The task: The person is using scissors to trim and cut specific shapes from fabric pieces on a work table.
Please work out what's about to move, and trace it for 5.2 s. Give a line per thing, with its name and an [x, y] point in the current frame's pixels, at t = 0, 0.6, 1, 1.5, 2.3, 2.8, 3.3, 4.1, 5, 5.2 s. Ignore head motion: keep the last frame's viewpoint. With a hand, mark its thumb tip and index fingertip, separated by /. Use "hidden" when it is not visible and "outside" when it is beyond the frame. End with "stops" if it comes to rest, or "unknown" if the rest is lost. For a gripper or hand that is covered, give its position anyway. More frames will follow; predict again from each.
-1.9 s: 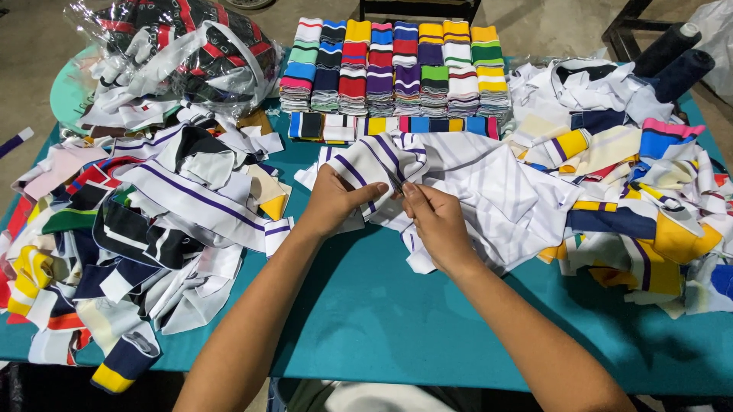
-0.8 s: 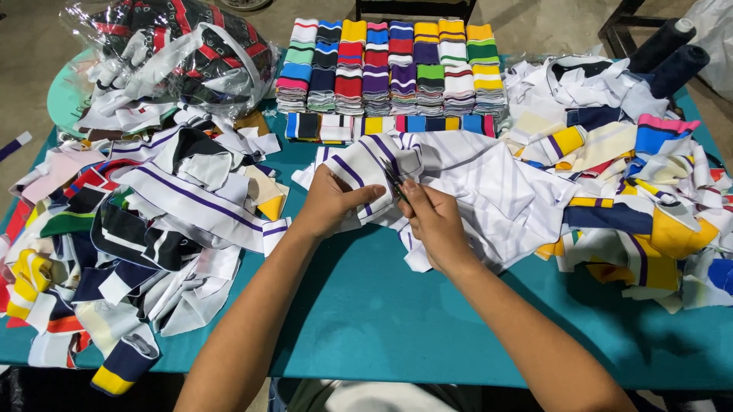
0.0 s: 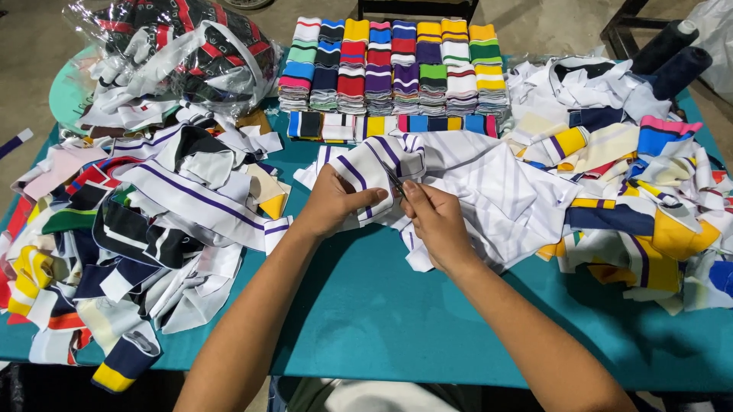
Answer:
left hand: [389, 192]/[380, 162] [388, 195]/[379, 159] [389, 198]/[379, 157] [387, 197]/[379, 159] [386, 199]/[382, 160] [388, 199]/[384, 161] [386, 199]/[383, 162] [387, 203]/[385, 161] stops

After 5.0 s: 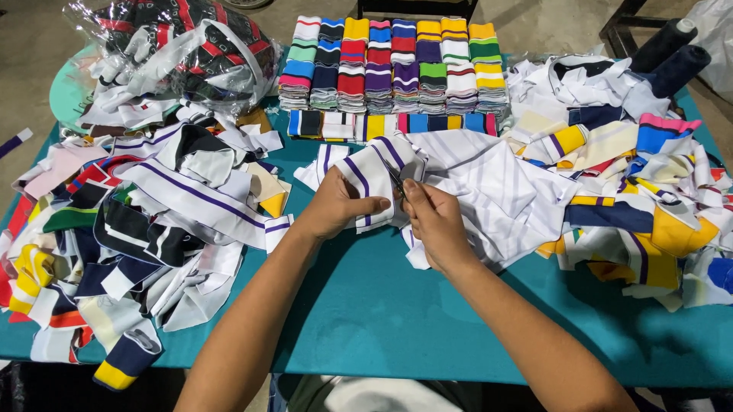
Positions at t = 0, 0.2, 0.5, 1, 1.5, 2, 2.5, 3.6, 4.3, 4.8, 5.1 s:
white fabric strip with purple stripe: [357, 174] [358, 175] [358, 174] [358, 175] [356, 175] [345, 163] [349, 167] [352, 174] [359, 179] stops
left hand: [389, 207]/[391, 168] [389, 206]/[390, 165] [389, 206]/[389, 163] [388, 208]/[389, 162] [390, 209]/[391, 162] [379, 166]/[368, 157] [393, 188]/[375, 155] [392, 198]/[389, 160] [399, 208]/[401, 172] [394, 214]/[398, 175] [399, 216]/[397, 175]

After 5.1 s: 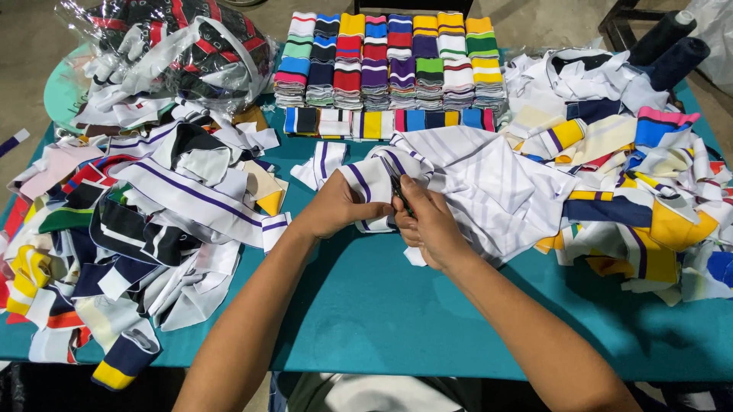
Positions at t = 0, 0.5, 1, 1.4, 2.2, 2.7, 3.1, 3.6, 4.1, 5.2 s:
thread snips with red and green handles: [396, 185] [395, 185] [395, 186] [395, 186] [399, 186] [396, 183] [398, 183] [441, 160] [476, 140] [463, 152]
large white fabric with purple stripes: [480, 188] [480, 188] [481, 188] [482, 187] [480, 188] [478, 187] [481, 187] [483, 188] [456, 197] [462, 198]
white fabric strip with purple stripe: [360, 179] [360, 181] [360, 182] [360, 181] [357, 183] [360, 183] [363, 184] [364, 186] [349, 192] [341, 152]
left hand: [397, 213]/[394, 171] [396, 216]/[393, 173] [391, 216]/[393, 175] [388, 214]/[390, 190] [385, 213]/[387, 187] [386, 208]/[385, 198] [384, 208]/[376, 207] [396, 216]/[395, 209] [361, 149]/[377, 139] [357, 146]/[347, 131]
right hand: [403, 176]/[395, 207] [403, 175]/[396, 208] [402, 176]/[398, 209] [402, 178]/[401, 211] [405, 172]/[400, 211] [402, 174]/[404, 211] [403, 174]/[407, 210] [418, 157]/[423, 181] [458, 143]/[465, 155] [448, 146]/[446, 151]

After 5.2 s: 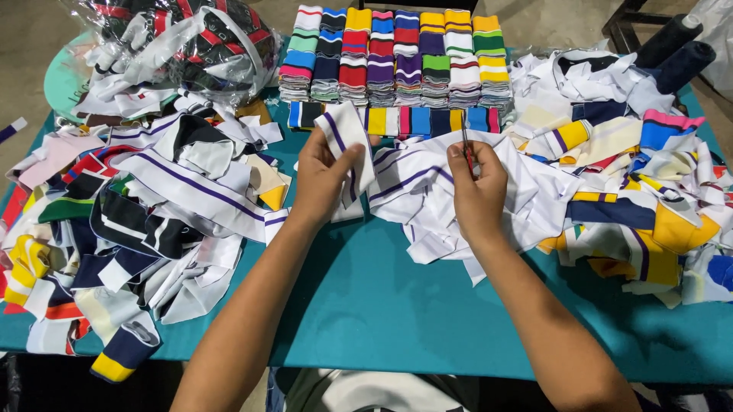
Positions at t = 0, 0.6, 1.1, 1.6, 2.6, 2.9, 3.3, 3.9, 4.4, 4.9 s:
thread snips with red and green handles: [467, 151] [417, 182] [436, 173] [430, 178] [422, 179] [404, 186] [432, 176] [434, 184] [430, 183] [448, 169]
large white fabric with purple stripes: [458, 197] [458, 197] [458, 197] [458, 197] [458, 197] [458, 197] [469, 205] [466, 194] [424, 194] [408, 169]
white fabric strip with purple stripe: [347, 149] [365, 181] [225, 63] [220, 101] [213, 159] stops
white fabric strip with purple stripe: [199, 192] [199, 192] [199, 192] [199, 192] [221, 190] [230, 201] [218, 197] stops
left hand: [363, 143]/[352, 128] [367, 143]/[370, 160] [168, 31]/outside unknown
right hand: [453, 145]/[451, 150] [399, 197]/[400, 190] [421, 174]/[415, 174] [416, 179]/[411, 178] [408, 178]/[407, 181] [394, 199]/[401, 177] [412, 171]/[408, 179] [411, 190]/[414, 181] [421, 187]/[430, 163] [418, 197]/[423, 169]

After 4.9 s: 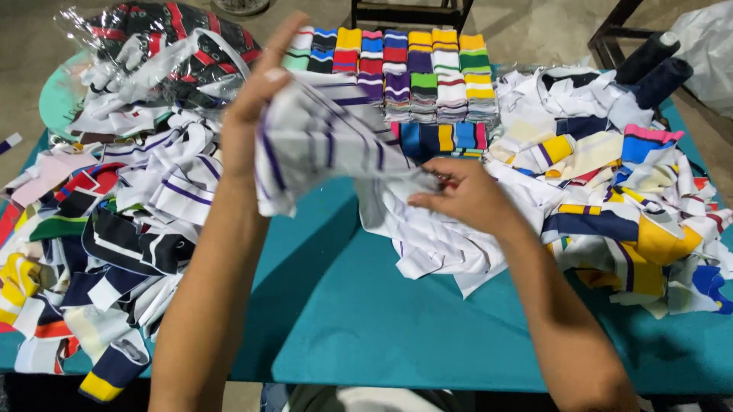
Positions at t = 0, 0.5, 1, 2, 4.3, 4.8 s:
thread snips with red and green handles: [441, 181] [630, 106] [434, 194] [453, 184] [580, 191] [576, 195]
large white fabric with purple stripes: [395, 183] [385, 148] [385, 202] [411, 193] [399, 190] [399, 190]
left hand: [291, 90]/[304, 22] [173, 44]/[168, 33] [329, 237]/[333, 200] [359, 192]/[375, 179] [574, 204]/[554, 222] [573, 207]/[554, 223]
right hand: [412, 208]/[417, 181] [590, 89]/[602, 108] [441, 197]/[429, 187] [428, 183]/[453, 181] [190, 379]/[194, 383] unknown

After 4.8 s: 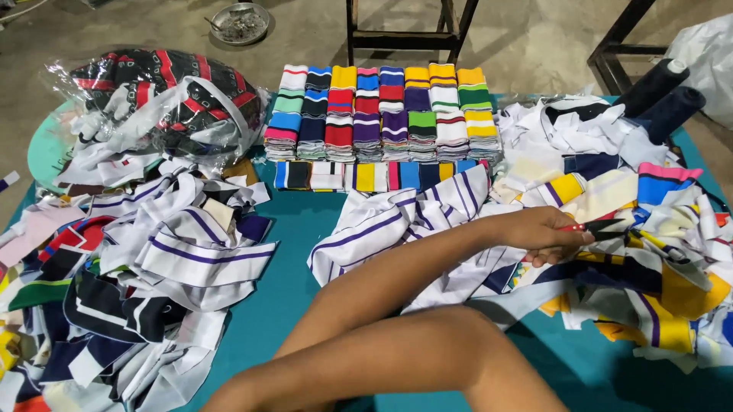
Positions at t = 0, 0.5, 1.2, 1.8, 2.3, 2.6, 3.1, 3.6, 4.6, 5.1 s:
thread snips with red and green handles: [591, 228] [580, 218] [429, 174] [512, 161] [431, 220] [425, 218] [446, 199] [447, 195] [416, 230] [413, 231]
large white fabric with purple stripes: [407, 224] [407, 224] [407, 224] [416, 204] [408, 211] [408, 212] [410, 220] [409, 218] stops
left hand: [589, 241]/[569, 257] [579, 231]/[560, 245] [435, 194]/[431, 192] [316, 140]/[324, 171] [367, 206]/[359, 214] [379, 205]/[361, 228] [356, 159]/[393, 173] [383, 153]/[383, 185] [393, 215]/[384, 192] [401, 223]/[388, 201]

